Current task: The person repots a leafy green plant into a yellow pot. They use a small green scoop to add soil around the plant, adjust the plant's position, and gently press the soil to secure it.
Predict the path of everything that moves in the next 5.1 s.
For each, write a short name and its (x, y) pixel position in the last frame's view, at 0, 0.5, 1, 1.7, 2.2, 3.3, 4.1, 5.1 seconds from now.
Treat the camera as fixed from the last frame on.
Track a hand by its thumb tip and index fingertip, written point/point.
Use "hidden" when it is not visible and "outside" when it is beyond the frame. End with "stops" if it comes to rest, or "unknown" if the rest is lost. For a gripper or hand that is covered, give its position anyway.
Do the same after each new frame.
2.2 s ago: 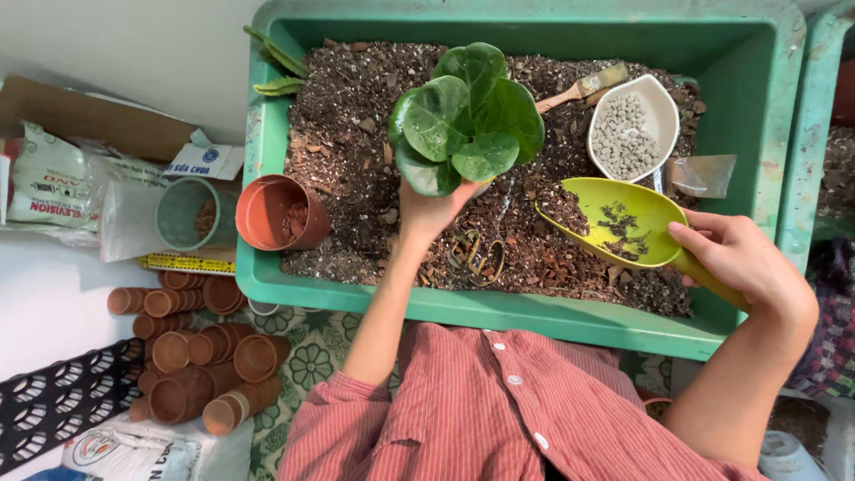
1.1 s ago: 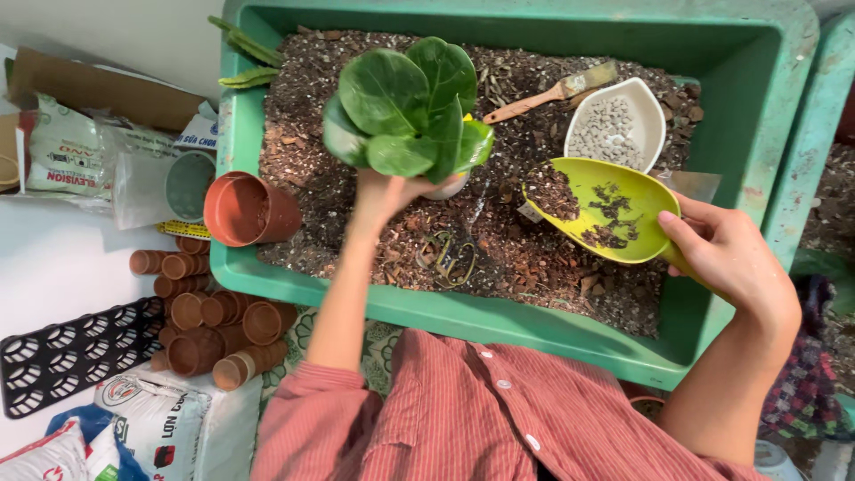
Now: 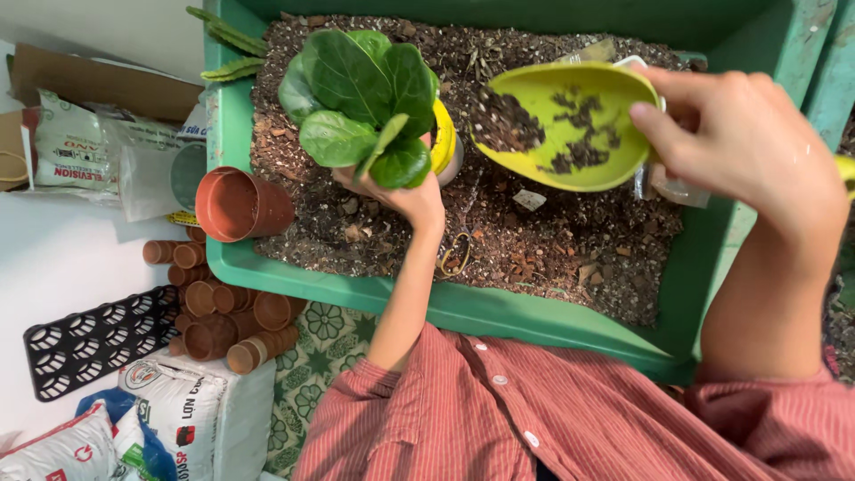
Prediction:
leafy green plant in yellow pot: (381, 120) (373, 124) (369, 126) (382, 111) (378, 113) (409, 126) (409, 118) (401, 123)
lime green plastic scoop: (588, 127) (488, 101) (468, 86) (463, 256) stops
left hand: (425, 135)/(345, 150) (413, 136)/(360, 140) (415, 137)/(360, 142) (407, 196)/(386, 129) (413, 177)/(388, 138) (415, 198)/(389, 152) (421, 173)/(389, 133) (411, 195)/(368, 136)
right hand: (641, 113)/(631, 73) (517, 69)/(538, 40) (489, 70)/(489, 15) (479, 211)/(495, 163) (383, 181)/(399, 62) (424, 173)/(422, 125) (411, 144)/(409, 123) (423, 155)/(433, 92)

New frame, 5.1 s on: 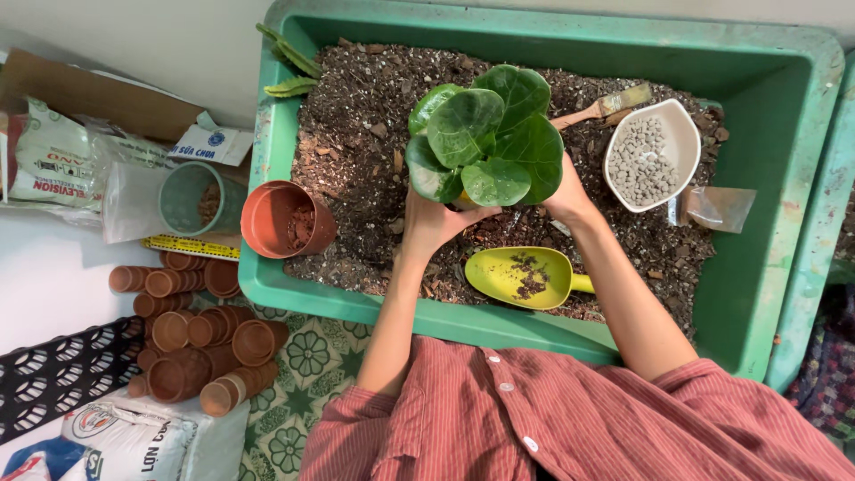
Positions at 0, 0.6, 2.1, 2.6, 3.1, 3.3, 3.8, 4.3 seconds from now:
leafy green plant in yellow pot: (486, 148) (486, 153) (471, 159) (471, 159) (484, 150) (485, 143) outside outside
left hand: (500, 213)/(463, 156) (476, 209)/(466, 159) (499, 290)/(482, 222) (407, 270)/(391, 232) (469, 210)/(440, 154) (465, 196)/(435, 151) (391, 56)/(448, 7) (429, 41)/outside
right hand: (507, 178)/(516, 123) (545, 159)/(538, 137) (781, 235)/(788, 211) (728, 145)/(737, 125) (503, 200)/(500, 163) (491, 191)/(492, 156) (533, 109)/(543, 13) (541, 98)/outside

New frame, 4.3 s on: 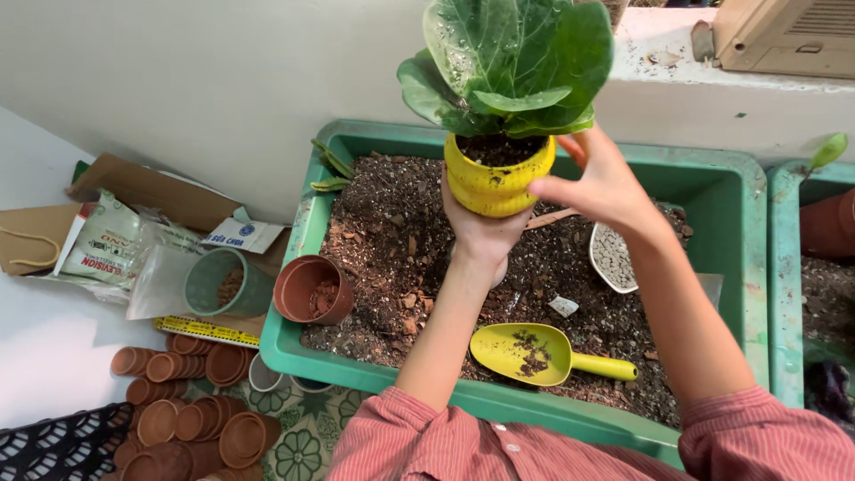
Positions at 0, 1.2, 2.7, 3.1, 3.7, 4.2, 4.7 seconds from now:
leafy green plant in yellow pot: (504, 118) (519, 137) (533, 145) (596, 172) (805, 364) (816, 398) (805, 400)
left hand: (446, 157)/(488, 129) (444, 172)/(493, 143) (460, 173)/(507, 149) (493, 191)/(550, 167) (725, 319)/(715, 289) (766, 373)/(770, 338) (758, 409)/(767, 366)
right hand: (525, 188)/(539, 98) (535, 168)/(535, 140) (565, 194)/(562, 151) (575, 234)/(596, 183) (722, 380)/(751, 355) (792, 425)/(802, 398) (805, 426)/(803, 394)

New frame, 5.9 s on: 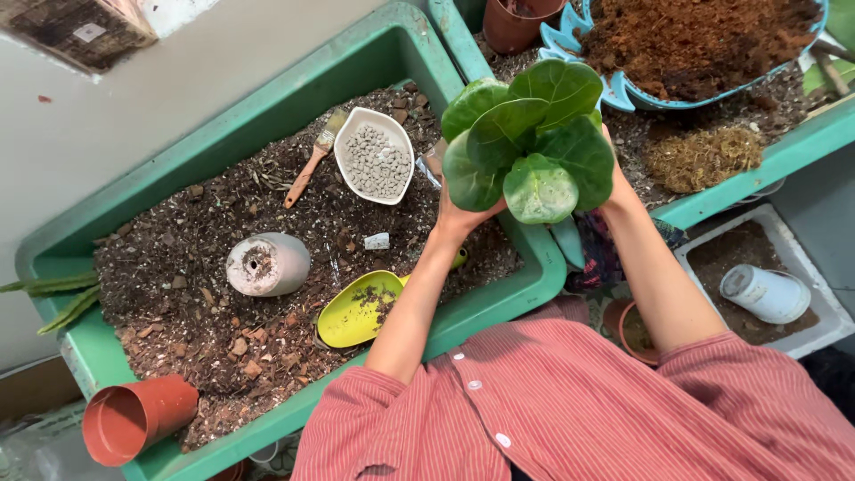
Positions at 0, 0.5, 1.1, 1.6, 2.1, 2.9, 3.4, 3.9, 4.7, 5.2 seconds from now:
leafy green plant in yellow pot: (525, 151) (342, 37) outside (21, 235) (92, 221) (78, 244) (163, 211) (162, 204) (174, 195) (227, 171)
left hand: (513, 193)/(492, 149) (404, 99)/(268, 26) (142, 195)/outside (144, 308)/outside (172, 309)/(16, 249) (184, 272)/(75, 247) (215, 271)/(161, 225) (155, 250)/(141, 213) (178, 233)/(172, 209) (231, 200)/(201, 172)
right hand: (556, 146)/(548, 121) (390, 32)/outside (131, 101)/(61, 10) (146, 247)/(102, 226) (248, 214)/(227, 199) (294, 228)/(281, 229) (257, 220)/(233, 198) (258, 209)/(235, 188) (269, 217)/(252, 160) (320, 215)/(303, 149)

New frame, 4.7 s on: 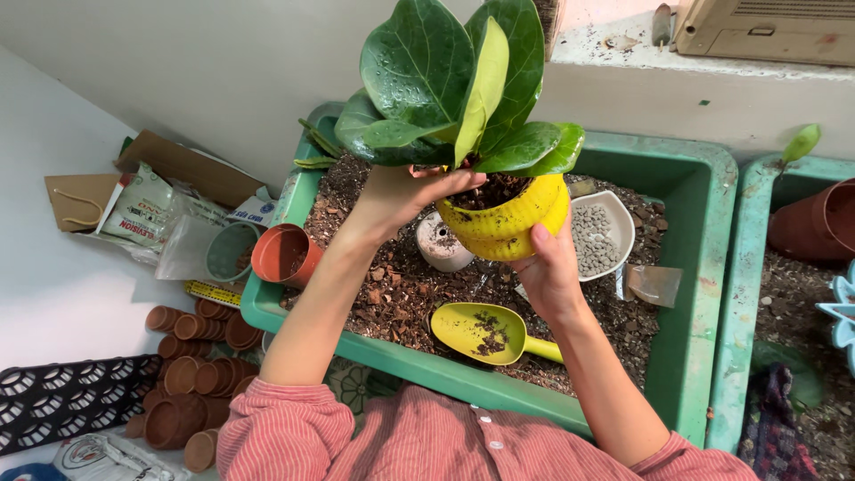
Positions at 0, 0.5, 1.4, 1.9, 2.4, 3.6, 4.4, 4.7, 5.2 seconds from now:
leafy green plant in yellow pot: (486, 154) (529, 169) (730, 293) (731, 292) (739, 290) (774, 107) (647, 125) (625, 113) (625, 14)
left hand: (463, 178)/(467, 157) (514, 190)/(511, 153) (702, 302)/(717, 286) (698, 303)/(712, 288) (705, 307)/(715, 291) (721, 178)/(738, 106) (526, 150)/(607, 140) (523, 134)/(593, 113) (476, 89)/(611, 72)
right hand: (541, 230)/(545, 175) (565, 259)/(579, 198) (678, 352)/(715, 316) (667, 336)/(721, 305) (667, 338)/(727, 306) (687, 213)/(809, 114) (605, 251)/(647, 141) (597, 234)/(636, 110) (676, 134)/outside

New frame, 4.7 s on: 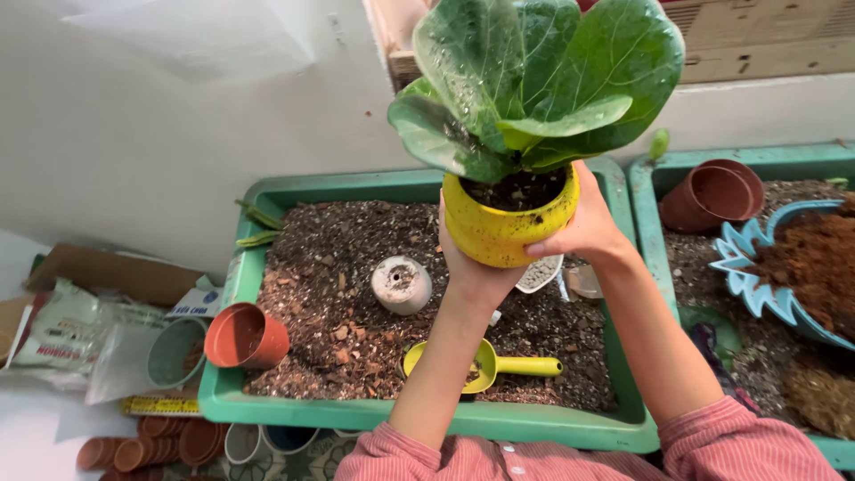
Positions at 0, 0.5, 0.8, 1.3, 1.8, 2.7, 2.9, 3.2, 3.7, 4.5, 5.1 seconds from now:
leafy green plant in yellow pot: (521, 150) (491, 81) (473, 50) (463, 59) (460, 70) (543, 110) (630, 158) (751, 188) (721, 302) (715, 313) (712, 308)
left hand: (447, 184)/(497, 155) (395, 158)/(497, 123) (398, 169)/(463, 114) (396, 176)/(451, 121) (394, 181)/(457, 132) (469, 193)/(516, 158) (540, 221)/(564, 185) (647, 258)/(638, 193) (687, 335)/(678, 284) (692, 349)/(682, 319) (688, 334)/(680, 303)
right hand: (530, 250)/(530, 145) (557, 157)/(484, 61) (529, 107)/outside (536, 142)/(499, 31) (505, 177)/(473, 45) (538, 203)/(570, 116) (595, 227)/(660, 161) (680, 241)/(779, 184) (681, 340)/(703, 306) (715, 329)/(761, 295) (725, 313)/(764, 284)

